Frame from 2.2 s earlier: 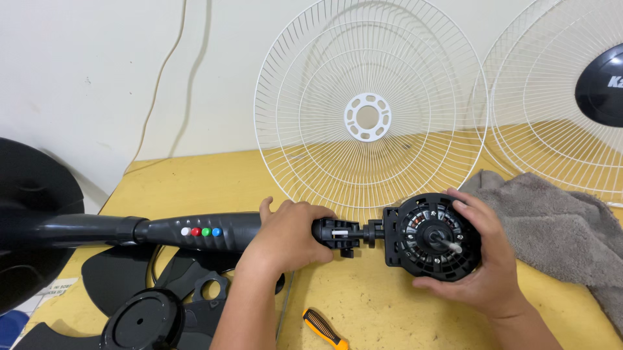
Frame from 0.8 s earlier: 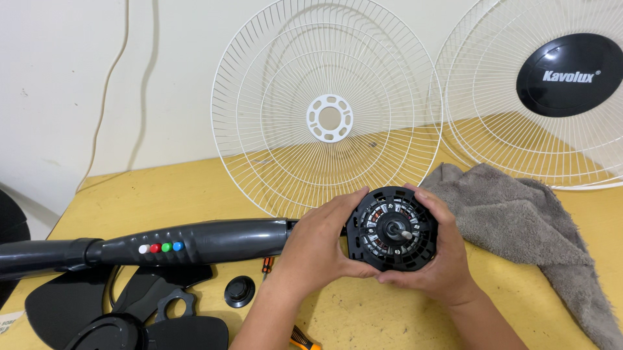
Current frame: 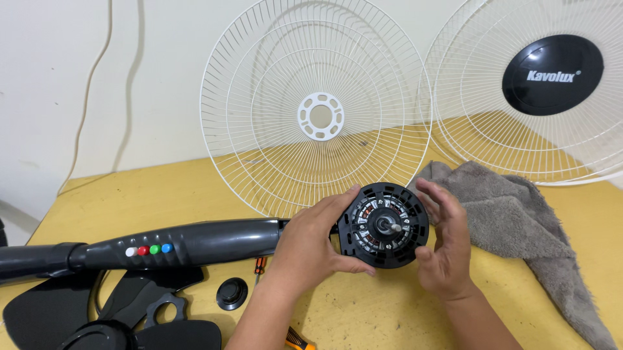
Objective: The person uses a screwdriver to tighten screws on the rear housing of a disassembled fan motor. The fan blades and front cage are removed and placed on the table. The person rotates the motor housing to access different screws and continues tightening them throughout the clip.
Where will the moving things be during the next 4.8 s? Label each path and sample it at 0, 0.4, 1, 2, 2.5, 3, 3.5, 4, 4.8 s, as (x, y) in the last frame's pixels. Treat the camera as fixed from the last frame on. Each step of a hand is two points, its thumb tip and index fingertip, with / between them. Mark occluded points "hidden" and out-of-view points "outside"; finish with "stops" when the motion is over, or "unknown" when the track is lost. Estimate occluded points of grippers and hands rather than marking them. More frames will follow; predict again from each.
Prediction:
orange and black screwdriver: (301, 342) (301, 342) (334, 316) (483, 193) (461, 198) (495, 204) (482, 224) (484, 245) (430, 129)
gray towel: (506, 220) (506, 220) (506, 220) (506, 220) (506, 220) (506, 220) (539, 230) (476, 322) (435, 245)
right hand: (419, 249)/(433, 190) (381, 306)/(392, 297) (343, 329)/(335, 315) (476, 196)/(478, 190) (452, 205)/(468, 194) (475, 195)/(497, 188) (473, 221)/(490, 206) (462, 254)/(492, 279) (443, 135)/(445, 115)

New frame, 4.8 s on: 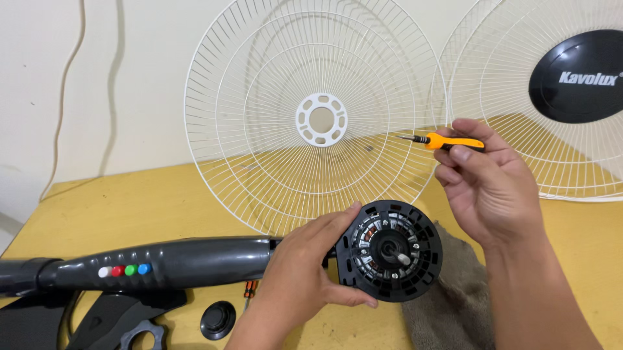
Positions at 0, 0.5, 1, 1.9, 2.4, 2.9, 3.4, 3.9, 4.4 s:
orange and black screwdriver: (443, 142) (415, 179) (404, 187) (397, 208) (400, 211) (387, 195) (396, 214) (401, 203) (409, 209)
right hand: (457, 149)/(459, 125) (416, 178)/(420, 131) (403, 193)/(405, 150) (392, 220)/(395, 180) (411, 221)/(410, 194) (380, 209)/(367, 190) (400, 199)/(395, 193) (410, 177)/(413, 180) (414, 187)/(405, 168)

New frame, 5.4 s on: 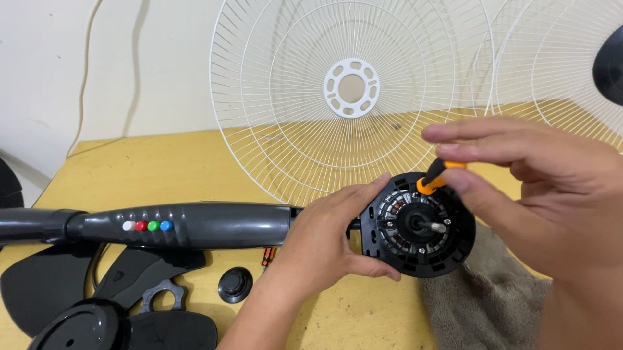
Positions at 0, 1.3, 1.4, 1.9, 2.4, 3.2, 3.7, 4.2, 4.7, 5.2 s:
black fan motor housing with stand: (419, 225) (417, 225) (417, 225) (416, 226) (418, 224) (417, 224) (415, 222) (415, 221) (412, 218) (408, 215)
orange and black screwdriver: (434, 177) (443, 174) (441, 178) (452, 176) (436, 178) (437, 175) (433, 171) (452, 167) (447, 158) (459, 156)
left hand: (395, 282)/(385, 176) (396, 285)/(383, 176) (395, 286)/(382, 178) (397, 287)/(383, 177) (396, 288)/(383, 177) (396, 285)/(380, 179) (395, 280)/(377, 178) (396, 280)/(378, 176) (391, 275)/(378, 172) (390, 274)/(374, 169)
right hand: (450, 173)/(444, 146) (474, 169)/(455, 137) (461, 183)/(448, 145) (469, 168)/(466, 124) (473, 169)/(441, 160) (464, 175)/(445, 141) (451, 170)/(445, 134) (455, 161)/(456, 113) (476, 163)/(475, 124) (490, 160)/(494, 117)

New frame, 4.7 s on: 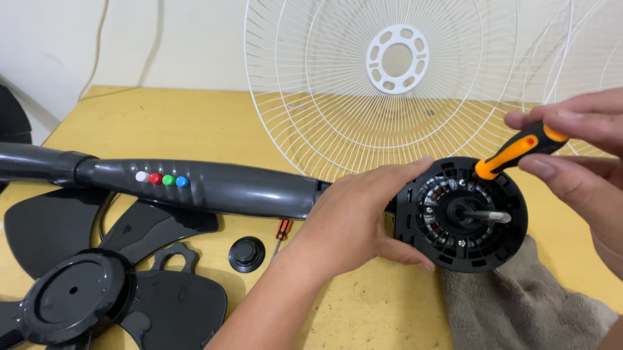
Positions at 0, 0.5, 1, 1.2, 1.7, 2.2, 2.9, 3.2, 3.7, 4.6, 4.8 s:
orange and black screwdriver: (510, 155) (520, 154) (545, 171) (473, 183) (467, 188) (468, 191) (453, 202) (467, 193) (462, 189) (457, 190) (453, 192)
right hand: (541, 164)/(555, 119) (557, 163)/(576, 115) (551, 163)/(557, 134) (524, 196)/(528, 161) (508, 196)/(515, 156) (514, 192)/(508, 158) (455, 198)/(480, 169) (468, 196)/(497, 168) (466, 201)/(487, 146) (477, 187)/(490, 153) (470, 209)/(483, 167)

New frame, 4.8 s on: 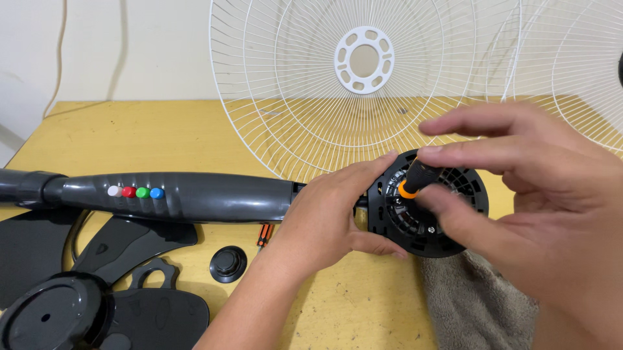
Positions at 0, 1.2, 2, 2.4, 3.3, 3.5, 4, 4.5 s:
orange and black screwdriver: (416, 181) (475, 210) (465, 210) (465, 212) (463, 205) (469, 203) (470, 202) (472, 198)
right hand: (433, 196)/(439, 155) (514, 226)/(500, 192) (500, 223)/(490, 190) (502, 220)/(492, 188) (473, 210)/(478, 162) (480, 205)/(479, 153) (468, 191)/(492, 168) (476, 171)/(461, 158)

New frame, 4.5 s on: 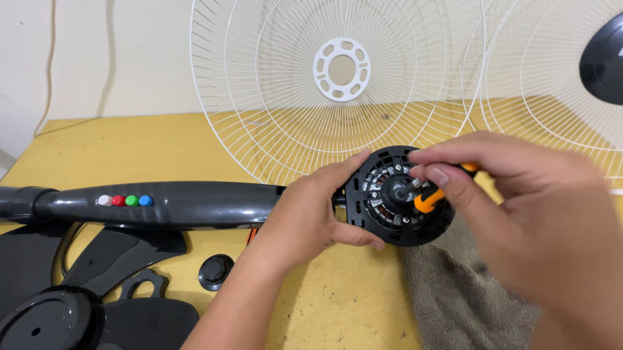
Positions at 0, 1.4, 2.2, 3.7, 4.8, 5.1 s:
orange and black screwdriver: (436, 194) (419, 197) (421, 196) (465, 164) (450, 170) (444, 172)
right hand: (439, 170)/(425, 158) (430, 201)/(427, 167) (429, 191)/(427, 161) (486, 153)/(489, 127) (439, 169)/(450, 134) (445, 162)/(461, 145)

